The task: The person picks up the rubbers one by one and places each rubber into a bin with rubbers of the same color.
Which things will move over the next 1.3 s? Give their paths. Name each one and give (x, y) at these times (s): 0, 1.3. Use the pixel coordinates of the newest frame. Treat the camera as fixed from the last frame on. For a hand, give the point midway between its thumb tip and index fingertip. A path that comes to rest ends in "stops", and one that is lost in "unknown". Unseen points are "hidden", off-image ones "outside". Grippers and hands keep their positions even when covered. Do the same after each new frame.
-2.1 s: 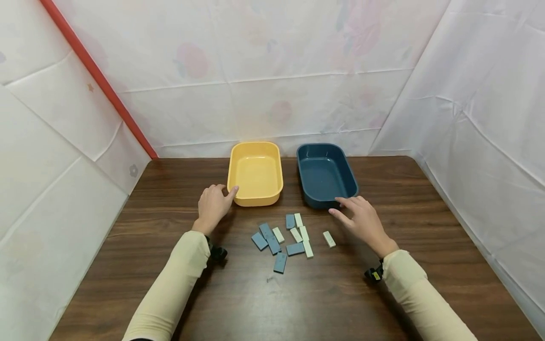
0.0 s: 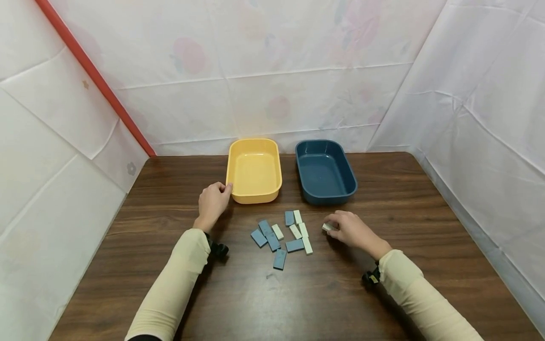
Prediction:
pale green rubber: (327, 227) (333, 184)
right hand: (319, 229) (325, 183)

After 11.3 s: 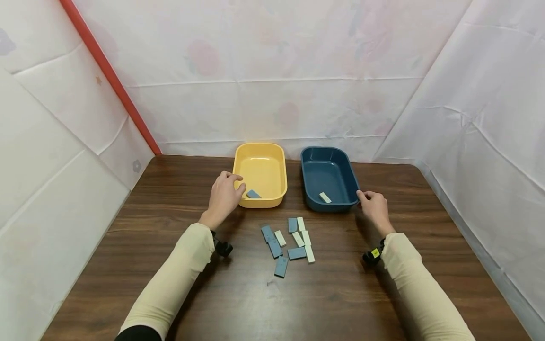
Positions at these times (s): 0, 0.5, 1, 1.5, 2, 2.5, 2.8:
left hand: (236, 182) (226, 182) stops
right hand: (352, 196) (352, 195) (353, 196) (355, 193) (354, 187) (333, 193) (318, 202)

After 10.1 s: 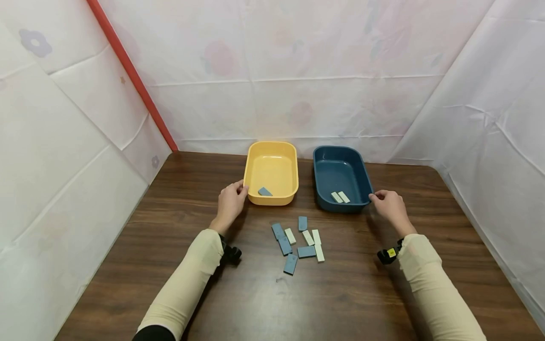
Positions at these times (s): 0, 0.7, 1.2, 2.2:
left hand: (238, 183) (238, 183) (256, 192) (274, 228)

